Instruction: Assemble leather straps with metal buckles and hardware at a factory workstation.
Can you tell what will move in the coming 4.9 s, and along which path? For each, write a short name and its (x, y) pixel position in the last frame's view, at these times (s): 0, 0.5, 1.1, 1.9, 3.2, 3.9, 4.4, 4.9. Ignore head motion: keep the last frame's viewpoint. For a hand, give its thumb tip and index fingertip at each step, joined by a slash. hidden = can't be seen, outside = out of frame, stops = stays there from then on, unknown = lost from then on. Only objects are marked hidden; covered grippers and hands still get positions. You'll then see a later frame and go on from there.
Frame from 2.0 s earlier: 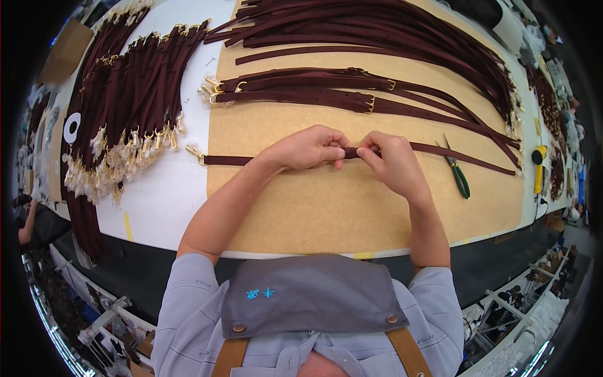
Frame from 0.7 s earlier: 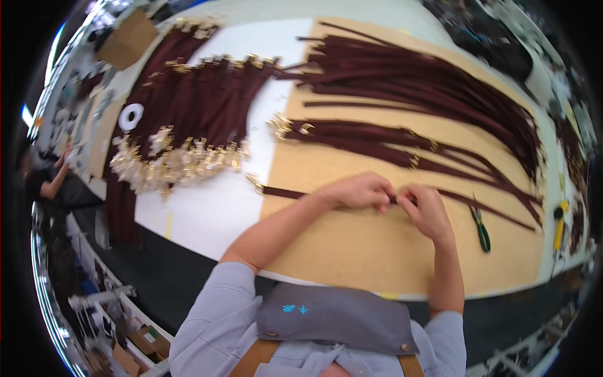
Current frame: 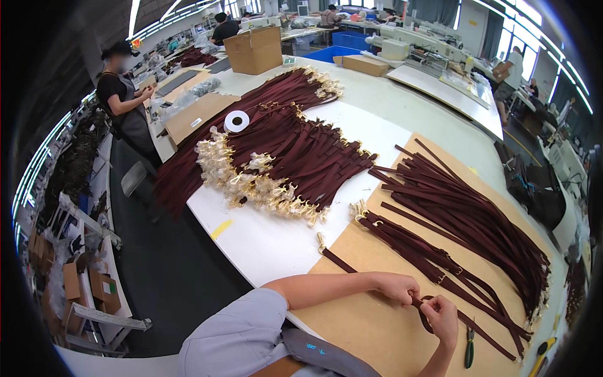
burgundy buckled strap with gold clasps: (418, 303) (411, 318) (419, 302) (431, 298) (422, 299) (439, 322) (434, 312) (438, 316)
left hand: (406, 304)/(412, 303) (403, 321)/(401, 319) (414, 301)/(413, 297) (422, 297)/(413, 291) (420, 281)/(420, 277) (417, 314)/(413, 311) (416, 306)/(407, 303) (412, 306)/(404, 305)
right hand: (424, 306)/(427, 309) (409, 310)/(412, 312) (420, 303)/(418, 303) (430, 302)/(431, 295) (421, 303)/(416, 303) (442, 331)/(441, 333) (438, 319)/(438, 323) (440, 319)/(441, 328)

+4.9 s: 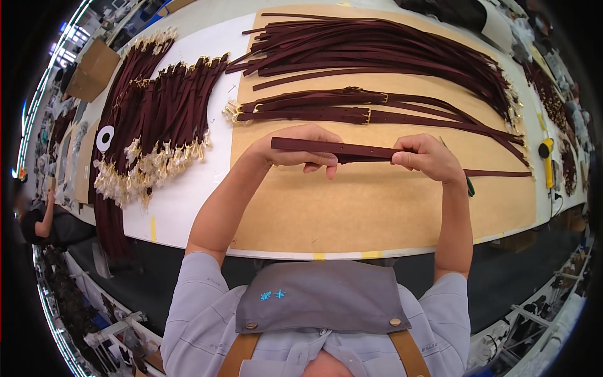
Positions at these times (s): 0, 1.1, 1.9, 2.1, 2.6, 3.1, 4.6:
burgundy buckled strap with gold clasps: (384, 155) (372, 156) (367, 154) (369, 154) (363, 157) (359, 157) (358, 159)
left hand: (341, 162)/(333, 167) (346, 165)/(349, 165) (344, 165)/(342, 170) (343, 161)/(345, 166) (341, 161)/(344, 165) (342, 159)/(347, 163) (345, 163)/(346, 168)
right hand: (391, 157)/(401, 166) (358, 162)/(359, 159) (348, 163)/(351, 151) (360, 144)/(361, 135) (362, 152)/(371, 153) (360, 154)/(366, 157) (359, 156)/(365, 156)

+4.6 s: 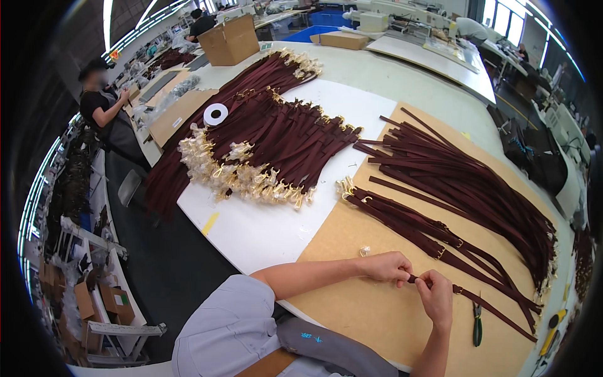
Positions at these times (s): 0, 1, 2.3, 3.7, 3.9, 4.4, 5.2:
burgundy buckled strap with gold clasps: (417, 281) (421, 273) (415, 271) (411, 289) (417, 298) (397, 302) (402, 308)
left hand: (406, 278)/(404, 282) (413, 269)/(414, 269) (407, 268)/(408, 268) (408, 284)/(406, 275) (414, 261)/(410, 255) (409, 260)/(422, 267) (399, 278)/(386, 270)
right hand: (420, 279)/(424, 281) (422, 271)/(422, 275) (416, 271)/(418, 274) (408, 281)/(414, 279) (428, 266)/(421, 275) (408, 269)/(403, 263) (399, 283)/(399, 289)

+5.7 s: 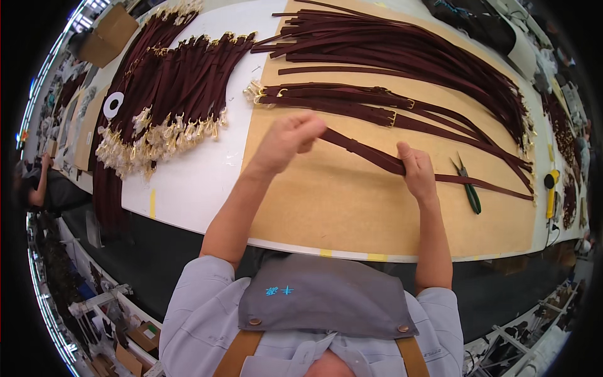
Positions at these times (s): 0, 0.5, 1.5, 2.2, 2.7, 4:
burgundy buckled strap with gold clasps: (396, 167) (398, 168) (382, 123) stops
long burgundy strap with punched holes: hidden hidden hidden hidden (409, 69) (367, 169)
left hand: (320, 128)/(312, 143) (310, 156)/(309, 155) (281, 101)/(281, 97) (345, 124)/(346, 122) (370, 17)/(390, 24) (293, 166)/(295, 159)
right hand: (395, 143)/(397, 171) (390, 172)/(402, 171) (501, 126)/(501, 118) (466, 78)/(467, 70) (492, 119)/(492, 107) (351, 176)/(350, 163)

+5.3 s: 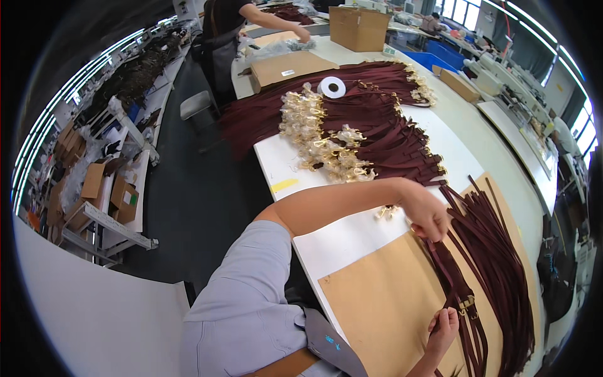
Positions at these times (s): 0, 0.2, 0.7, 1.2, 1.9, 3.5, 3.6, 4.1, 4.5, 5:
long burgundy strap with punched holes: (437, 344) (425, 349) (420, 358) (435, 352) (441, 361) (446, 357) (445, 357) (428, 342) (432, 345) (449, 351)
short burgundy strap with gold buckle and clasp: (422, 231) (394, 261) (398, 262) (407, 270) (409, 296) (401, 300) (401, 300) (393, 292) stops
left hand: (435, 240)/(427, 241) (399, 268)/(391, 270) (417, 315)/(425, 306) (438, 299)/(449, 291) (443, 328)/(462, 313) (431, 344)/(421, 342) (430, 344)/(420, 341) (418, 332)/(416, 333) (417, 331)/(418, 332) (415, 334)/(413, 339)
right hand: (442, 310)/(441, 314) (433, 311)/(430, 314) (439, 314)/(435, 316) (442, 317)/(436, 321) (456, 324)/(446, 320) (439, 355)/(447, 348) (433, 353)/(443, 346) (414, 333)/(425, 330) (383, 302)/(396, 292) (437, 340)/(440, 341)

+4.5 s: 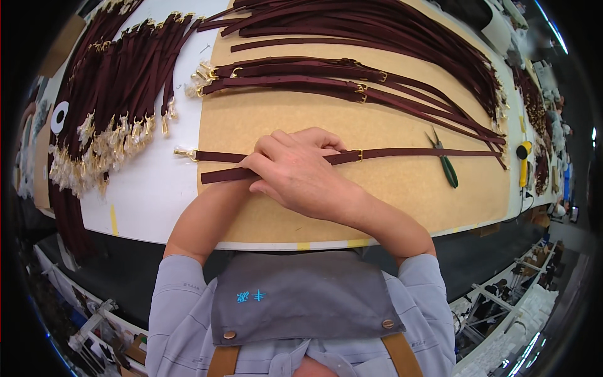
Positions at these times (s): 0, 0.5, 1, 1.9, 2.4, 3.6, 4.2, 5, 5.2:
long burgundy strap with punched holes: (369, 154) (395, 149) (402, 149) (394, 147) (372, 138) (370, 128) (370, 126) (374, 128) (370, 131)
short burgundy strap with gold buckle and clasp: (269, 158) (268, 160) (272, 161) (272, 165) (269, 165) (268, 167) (264, 168) (261, 166) (259, 166)
left hand: (339, 154)/(342, 149) (341, 159)/(346, 161) (342, 156)/(346, 152) (339, 160)/(345, 160) (339, 160)/(343, 160) (335, 162)/(340, 158) (337, 162)/(340, 160) stops
right hand: (259, 189)/(254, 167) (364, 152)/(370, 148) (367, 152)/(378, 151) (358, 161)/(365, 160) (358, 161)/(362, 158) (353, 163)/(357, 162) (352, 158)/(355, 159) (354, 165)/(354, 165) (345, 165)/(346, 166)

